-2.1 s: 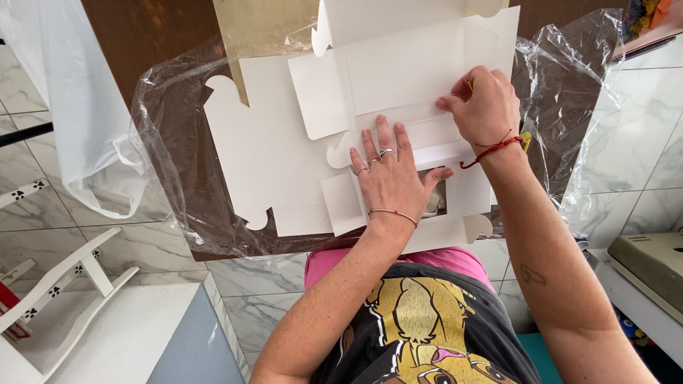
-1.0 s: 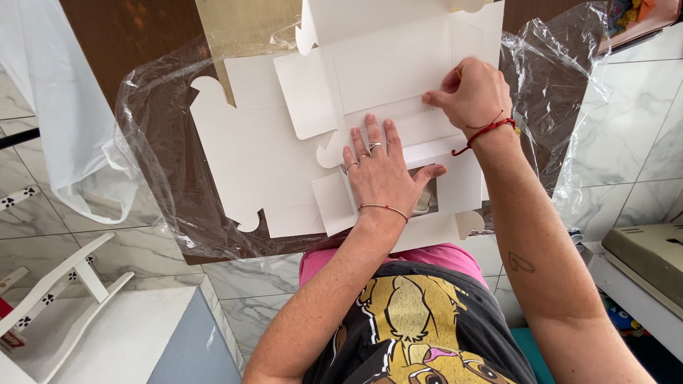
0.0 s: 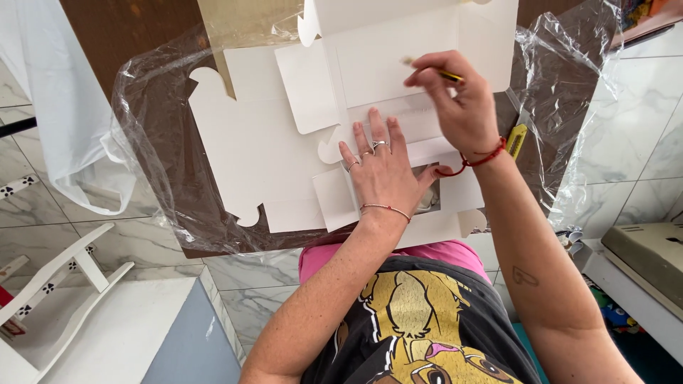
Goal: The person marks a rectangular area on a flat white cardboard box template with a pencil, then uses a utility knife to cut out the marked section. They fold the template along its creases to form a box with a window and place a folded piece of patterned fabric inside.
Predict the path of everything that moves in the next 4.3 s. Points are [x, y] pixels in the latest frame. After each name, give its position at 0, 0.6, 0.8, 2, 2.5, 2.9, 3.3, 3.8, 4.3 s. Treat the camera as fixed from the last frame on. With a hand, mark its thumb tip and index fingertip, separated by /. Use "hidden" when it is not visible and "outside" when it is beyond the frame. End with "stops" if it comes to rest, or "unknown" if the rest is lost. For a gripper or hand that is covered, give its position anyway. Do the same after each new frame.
yellow and black pencil: [438, 70] [465, 80] [466, 82] [466, 81] [467, 83] [379, 101] [390, 99] [456, 84] [461, 84]
left hand: [443, 167]/[388, 117] [450, 170]/[387, 116] [450, 170]/[387, 116] [449, 169]/[387, 117] [449, 169]/[387, 118] [431, 169]/[385, 115] [442, 171]/[388, 119] [456, 171]/[389, 117] [458, 168]/[405, 113]
right hand: [424, 71]/[417, 69] [456, 85]/[447, 80] [456, 86]/[449, 82] [456, 85]/[450, 78] [455, 87]/[448, 74] [374, 104]/[368, 103] [380, 104]/[380, 98] [448, 85]/[447, 86] [453, 85]/[452, 86]

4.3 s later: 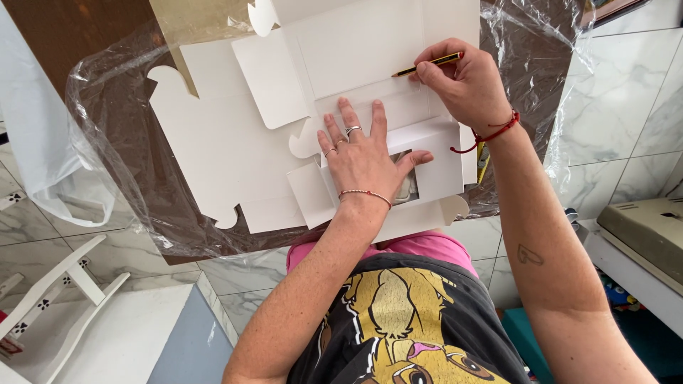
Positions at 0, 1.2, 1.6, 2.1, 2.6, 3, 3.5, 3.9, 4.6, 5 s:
yellow and black pencil: [428, 64] [410, 87] [438, 84] [398, 1] [422, 63] [421, 71] [423, 71] [424, 71] [508, 38] [451, 28]
clear plastic ruler: [369, 96] [365, 108] [375, 119] [359, 48] [358, 29] stops
assembled white box with window: [398, 170] [388, 183] [397, 190] stops
left hand: [433, 154]/[375, 100] [390, 179]/[377, 152] [358, 138]/[354, 139] [386, 111]/[365, 54] [388, 100]/[352, 36] [390, 98]/[354, 36] stops
right hand: [420, 66]/[419, 67] [404, 105]/[411, 97] [408, 92]/[412, 85] [396, 9]/[388, 14] [446, 55]/[410, 20] [437, 54]/[410, 20] [439, 57]/[412, 21] [439, 61]/[412, 22] outside [431, 20]/[431, 7]

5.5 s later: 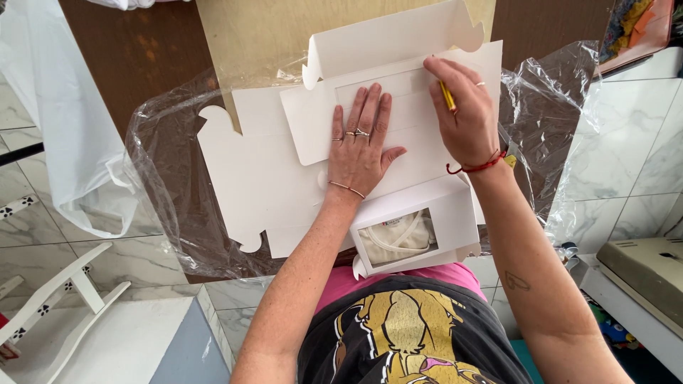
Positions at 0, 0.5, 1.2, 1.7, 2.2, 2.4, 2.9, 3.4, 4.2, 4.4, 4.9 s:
yellow and black pencil: [445, 90] [447, 101] [454, 100] [496, 79] [372, 78] [365, 81] [409, 72] [450, 64] [451, 63] [492, 65] [434, 97]
clear plastic ruler: [388, 86] [390, 87] [390, 88] [390, 86] [388, 87] [389, 88] [389, 87] [390, 89] [390, 88] [391, 88] [395, 106]
left hand: [409, 144]/[387, 97] [408, 144]/[388, 98] [408, 144]/[388, 98] [407, 143]/[387, 98] [403, 144]/[385, 102] [402, 144]/[385, 104] [406, 143]/[387, 98] [408, 144]/[387, 99] [407, 143]/[387, 99] [407, 143]/[387, 100] [396, 145]/[394, 110]
right hand: [435, 82]/[428, 62] [447, 96]/[435, 72] [449, 95]/[439, 70] [485, 72]/[483, 69] [365, 82]/[360, 80] [357, 87]/[352, 83] [398, 74]/[400, 72] [438, 66]/[440, 64] [440, 64]/[441, 62] [475, 67]/[460, 70] [425, 119]/[436, 94]

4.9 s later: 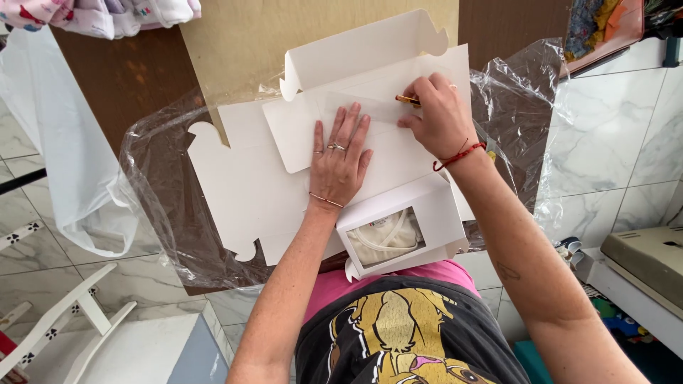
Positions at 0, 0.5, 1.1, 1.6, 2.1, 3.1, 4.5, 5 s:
yellow and black pencil: [409, 100] [415, 130] [449, 95] [412, 95] [409, 95] [454, 130] [446, 188] [446, 188]
clear plastic ruler: [371, 111] [384, 122] [386, 118] [385, 117] [385, 117] [383, 118] [478, 131] hidden
yellow utility knife: [490, 159] [490, 159] [490, 159] [490, 159] [490, 159] [490, 159] [490, 159] [501, 184]
left hand: [373, 148]/[368, 115] [393, 132]/[383, 93] [394, 136]/[383, 95] [396, 136]/[383, 96] [395, 137]/[383, 96] [394, 138]/[380, 98] [296, 157]/[290, 160] [295, 172]/[292, 174]
right hand: [402, 122]/[410, 98] [400, 140]/[403, 141] [445, 79]/[432, 91] [406, 98]/[403, 81] [405, 97]/[401, 80] [450, 133]/[444, 120] [479, 177]/[492, 172] [511, 193]/[520, 185]

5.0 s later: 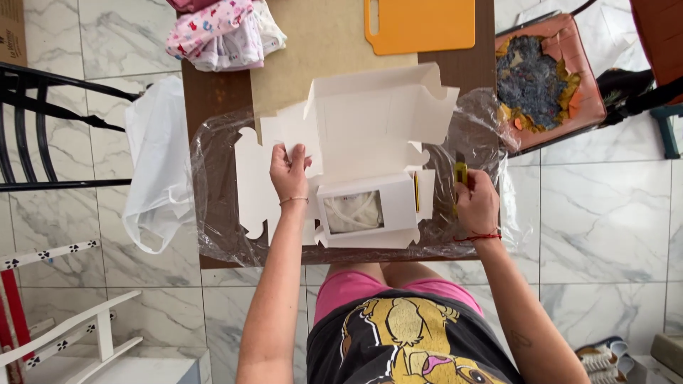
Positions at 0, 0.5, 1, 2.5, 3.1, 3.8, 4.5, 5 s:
flat white cardboard box template: [365, 160] [367, 150] [371, 148] [400, 69] [430, 58] [424, 20] stops
yellow utility knife: [460, 187] [472, 152] [452, 98] [493, 65] [515, 39] [462, 24] [451, 19] [449, 17]
left hand: [298, 147]/[296, 150] [308, 128]/[305, 132] [333, 161]/[326, 148] [352, 237]/[364, 189] [401, 70]/[403, 65] [437, 25]/outside [432, 21]/outside [431, 23]/outside
right hand: [459, 183]/[465, 176] [447, 139]/[459, 147] [434, 110]/[436, 106] [472, 43]/[479, 47] [494, 22]/[497, 22] [456, 15]/outside [452, 19]/outside [450, 19]/outside

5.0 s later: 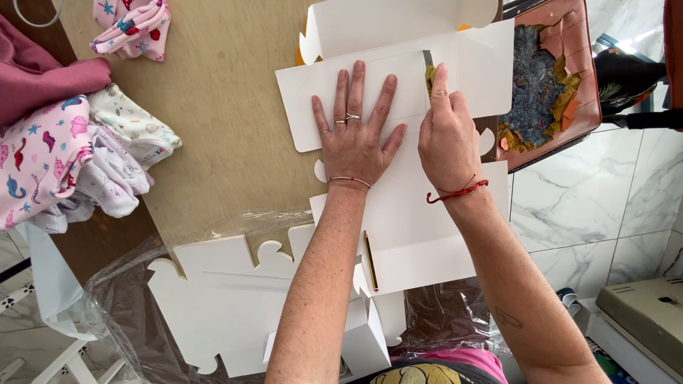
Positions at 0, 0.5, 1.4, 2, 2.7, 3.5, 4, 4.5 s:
yellow utility knife: [431, 85] [428, 82] [430, 96] [430, 116] [431, 135] [384, 70] [356, 64] [356, 65]
left hand: [406, 119]/[392, 76] [404, 119]/[390, 76] [403, 120]/[389, 76] [404, 119]/[388, 78] [405, 119]/[389, 77] [390, 122]/[389, 96] [385, 116]/[384, 94] [382, 117]/[382, 93]
right hand: [435, 111]/[443, 67] [434, 115]/[437, 65] [437, 127]/[438, 83] [436, 148]/[438, 104] [438, 169]/[439, 127] [403, 75]/[376, 58] [375, 54]/[349, 55] [377, 56]/[351, 57]

